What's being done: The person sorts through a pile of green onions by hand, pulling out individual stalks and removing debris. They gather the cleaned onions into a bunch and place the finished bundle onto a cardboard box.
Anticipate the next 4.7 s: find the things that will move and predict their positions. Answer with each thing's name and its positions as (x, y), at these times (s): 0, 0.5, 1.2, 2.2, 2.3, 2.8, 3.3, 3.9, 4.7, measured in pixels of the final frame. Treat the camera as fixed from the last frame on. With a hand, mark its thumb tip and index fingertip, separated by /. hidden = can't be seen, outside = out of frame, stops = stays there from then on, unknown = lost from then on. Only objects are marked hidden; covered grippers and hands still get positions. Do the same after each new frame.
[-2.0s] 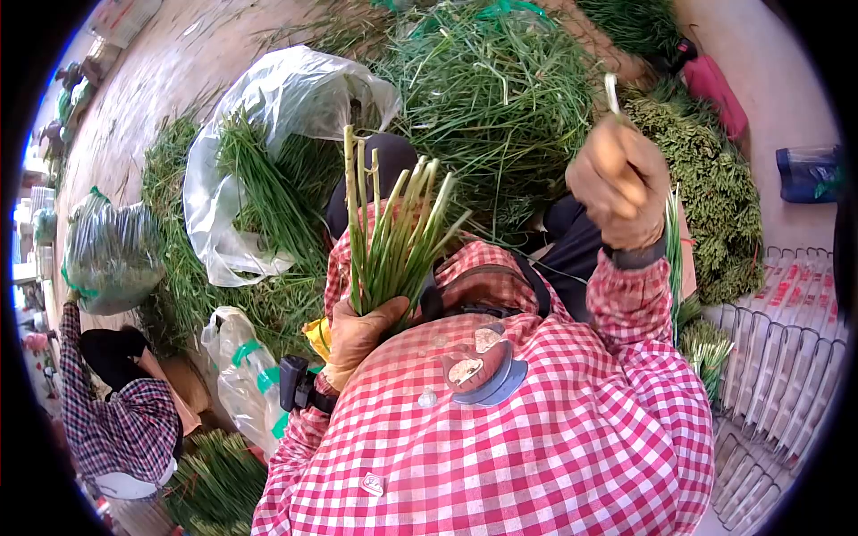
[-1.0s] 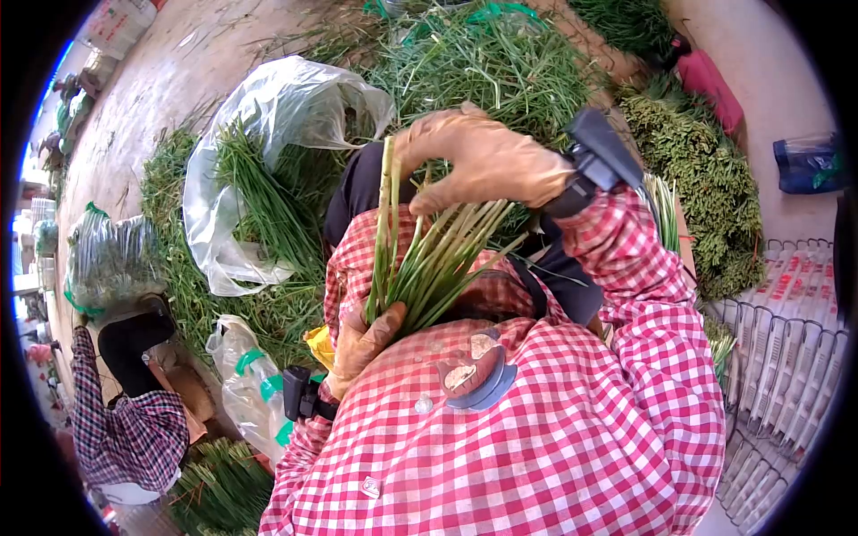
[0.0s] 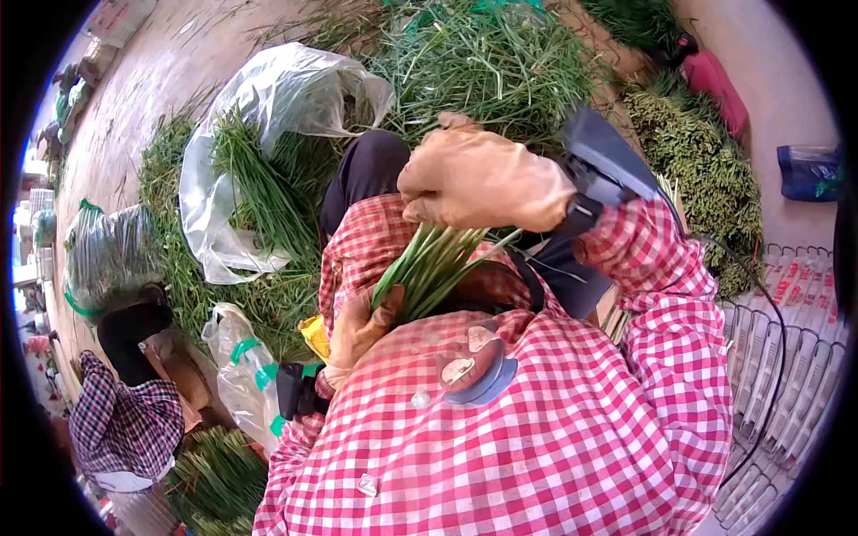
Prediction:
bunch of green onions: (426, 268) (404, 257) (429, 126) (426, 216) (425, 222) (414, 229) (426, 228) (461, 244) (294, 121)
left hand: (388, 293)/(395, 288) (350, 264)/(385, 263) (436, 228)/(416, 164) (382, 198)/(421, 158) (391, 208)/(434, 157) (366, 195)/(424, 137) (404, 189)/(416, 117) (460, 183)/(467, 114) (104, 74)/(137, 4)
right hand: (414, 215)/(427, 196) (504, 134)/(514, 122) (396, 170)/(394, 160) (444, 236)/(409, 249) (443, 247)/(407, 256) (435, 204)/(428, 208) (409, 181)/(407, 173) outside (588, 140)/(595, 130)

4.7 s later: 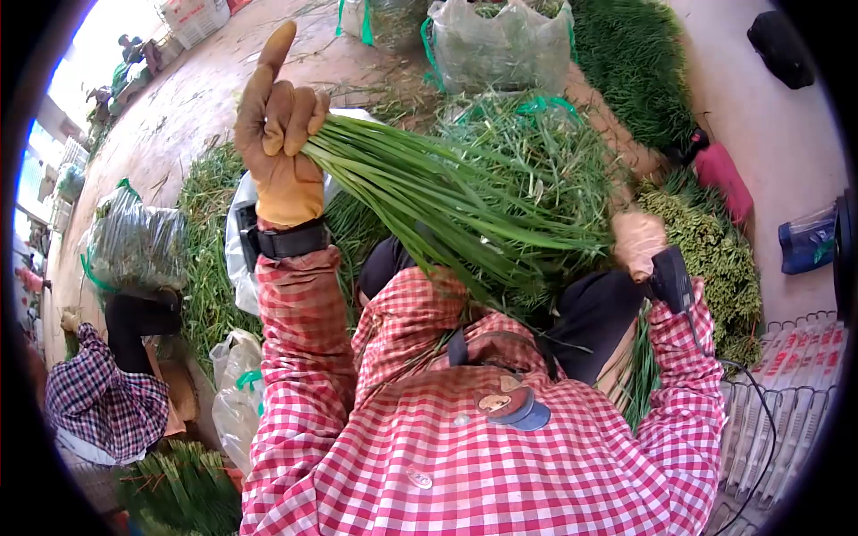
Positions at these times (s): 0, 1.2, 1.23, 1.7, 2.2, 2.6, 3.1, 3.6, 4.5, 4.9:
bunch of green onions: (409, 188) (606, 275) (629, 325) (593, 262) (522, 256) (492, 239) (424, 264) (530, 252) (672, 315) (664, 306)
left hand: (257, 74)/(296, 27) (666, 277)/(630, 226) (681, 322)/(644, 269) (662, 395)/(656, 364) (616, 342)/(576, 340) (586, 332)/(557, 324) (511, 325)/(508, 322) (590, 226)/(515, 120) (656, 256)/(657, 266) (642, 308)/(630, 303)
right hand: (608, 236)/(614, 228) (575, 297)/(616, 237) (582, 295)/(622, 238) (582, 298)/(649, 235) (641, 222)/(641, 195) (517, 203)/(520, 200) (649, 69)/(636, 62) (511, 309)/(574, 159) (672, 318)/(693, 312) (660, 310)/(686, 308)

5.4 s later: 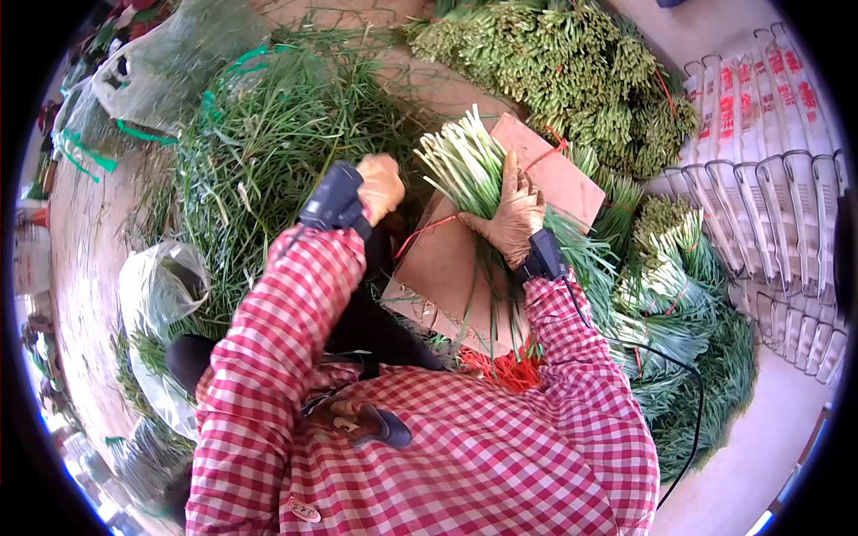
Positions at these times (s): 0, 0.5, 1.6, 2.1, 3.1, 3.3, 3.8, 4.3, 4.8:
bunch of green onions: (483, 181) (383, 269) stops
bunch of green onions: (170, 380) (170, 380) (180, 359) (143, 413) (209, 391) (207, 389) (206, 411) (202, 397) (188, 391)
left hand: (394, 184)/(387, 185) (165, 361)/(165, 319) (171, 362)/(169, 360) (168, 463)/(159, 426) (217, 461)/(225, 424) (215, 459)/(220, 425) (224, 462)/(208, 428) (203, 447)/(211, 425) (186, 446)/(190, 416)
right hand: (466, 220)/(519, 155) (452, 239)/(489, 174) (292, 254)/(292, 197) (148, 413)/(117, 355) (158, 293)/(165, 291) (128, 190)/(132, 192) (175, 406)/(147, 372) (191, 184)/(200, 173) (175, 430)/(159, 419)

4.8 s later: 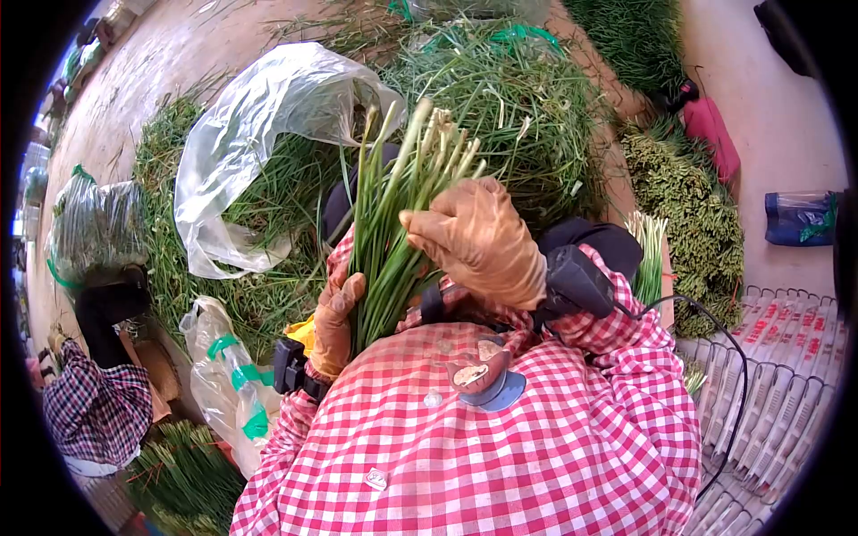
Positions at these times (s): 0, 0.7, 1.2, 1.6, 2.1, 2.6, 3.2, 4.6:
bunch of green onions: (399, 221) (422, 218) (449, 231) (431, 202) (445, 219) (433, 216) (428, 224) (447, 249)
left hand: (359, 276)/(380, 246) (368, 285)/(397, 254) (374, 293)/(410, 266) (392, 276)/(392, 232) (404, 270)/(414, 224) (422, 295)/(419, 260) (413, 306)/(411, 283) (423, 327)/(413, 277)
right hand: (415, 250)/(407, 219) (477, 213)/(470, 162) (677, 204)/(665, 173) (503, 219)/(447, 236) (473, 189)/(405, 207) (496, 204)/(499, 162) (571, 96)/(585, 76) (509, 139)/(528, 118)

